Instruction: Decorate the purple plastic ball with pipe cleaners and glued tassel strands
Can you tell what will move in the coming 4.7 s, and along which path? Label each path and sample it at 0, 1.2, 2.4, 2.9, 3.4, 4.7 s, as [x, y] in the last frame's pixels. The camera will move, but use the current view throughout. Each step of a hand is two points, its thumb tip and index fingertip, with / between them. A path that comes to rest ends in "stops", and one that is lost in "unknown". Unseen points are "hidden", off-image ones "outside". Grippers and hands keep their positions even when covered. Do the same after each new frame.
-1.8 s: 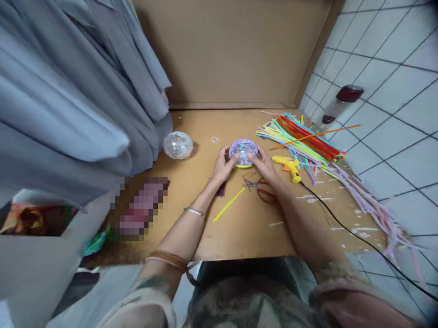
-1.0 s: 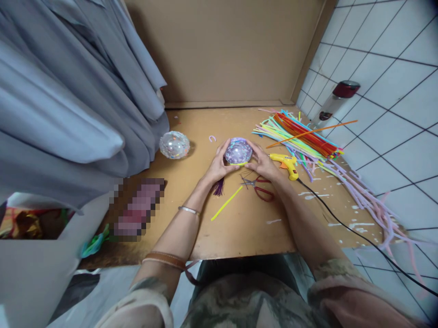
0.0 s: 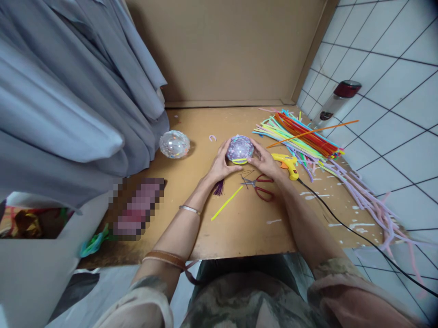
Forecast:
thin dark purple tassel strands: hidden hidden [247, 172] [250, 166] [242, 160] [238, 164]
left hand: [243, 170]/[232, 137] [242, 166]/[232, 138] [224, 162]/[225, 145] [223, 158]/[225, 148] [240, 161]/[237, 159] [239, 159]/[235, 164]
right hand: [244, 160]/[246, 138] [246, 155]/[248, 137] [253, 171]/[250, 171] [251, 166]/[249, 169] [244, 164]/[248, 167] [250, 170]/[247, 172]

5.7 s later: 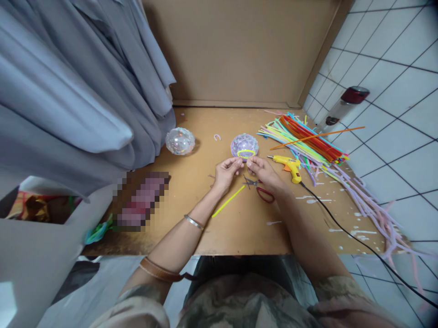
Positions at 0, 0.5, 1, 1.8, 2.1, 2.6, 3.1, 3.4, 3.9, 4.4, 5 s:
left hand: [245, 160]/[243, 162] [246, 160]/[244, 164] [246, 160]/[243, 166] stops

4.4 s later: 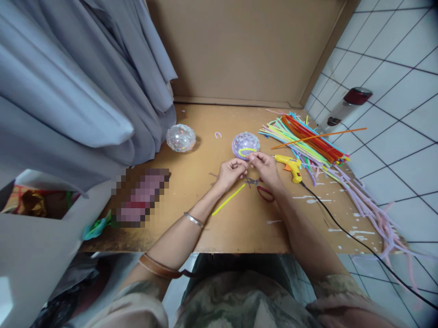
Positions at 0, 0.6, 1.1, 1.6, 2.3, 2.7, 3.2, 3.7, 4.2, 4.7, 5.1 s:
left hand: [250, 166]/[247, 168] [246, 167]/[244, 168] [246, 169]/[244, 169] [242, 154]/[244, 162] [249, 162]/[245, 169] [250, 163]/[247, 166] [246, 158]/[244, 159] stops
right hand: [248, 155]/[247, 160] [247, 157]/[244, 161] [244, 161]/[245, 164] [249, 154]/[251, 161] [245, 157]/[247, 163] [250, 155]/[248, 160] [242, 163]/[242, 168] [244, 161]/[244, 168] [244, 160]/[244, 168] stops

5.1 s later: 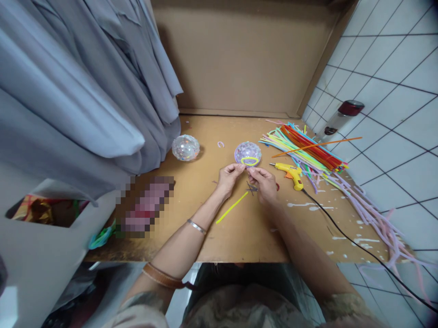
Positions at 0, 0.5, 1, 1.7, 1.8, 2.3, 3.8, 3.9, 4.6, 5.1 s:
left hand: [248, 165]/[245, 169] [249, 167]/[246, 169] [250, 168]/[247, 170] [251, 168]/[245, 175] [250, 167]/[244, 175] [251, 167]/[248, 175] [257, 173]/[251, 178] stops

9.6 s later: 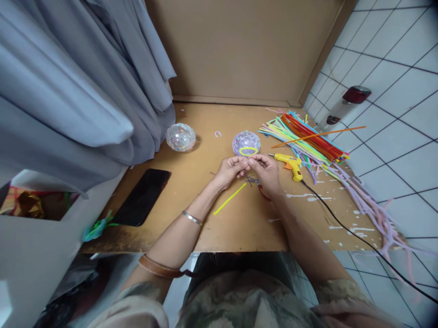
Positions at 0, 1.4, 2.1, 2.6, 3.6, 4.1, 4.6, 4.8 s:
left hand: [253, 162]/[247, 167] [246, 155]/[241, 160] [246, 155]/[244, 159] [246, 154]/[242, 159] [251, 160]/[246, 164] [254, 162]/[249, 165] [245, 154]/[241, 161] [247, 156]/[242, 162]
right hand: [248, 159]/[249, 161] [249, 173]/[249, 177] [248, 160]/[250, 166] [245, 162]/[247, 167] [252, 159]/[250, 161] [252, 159]/[251, 163] [244, 165]/[242, 166] [242, 166]/[240, 168]

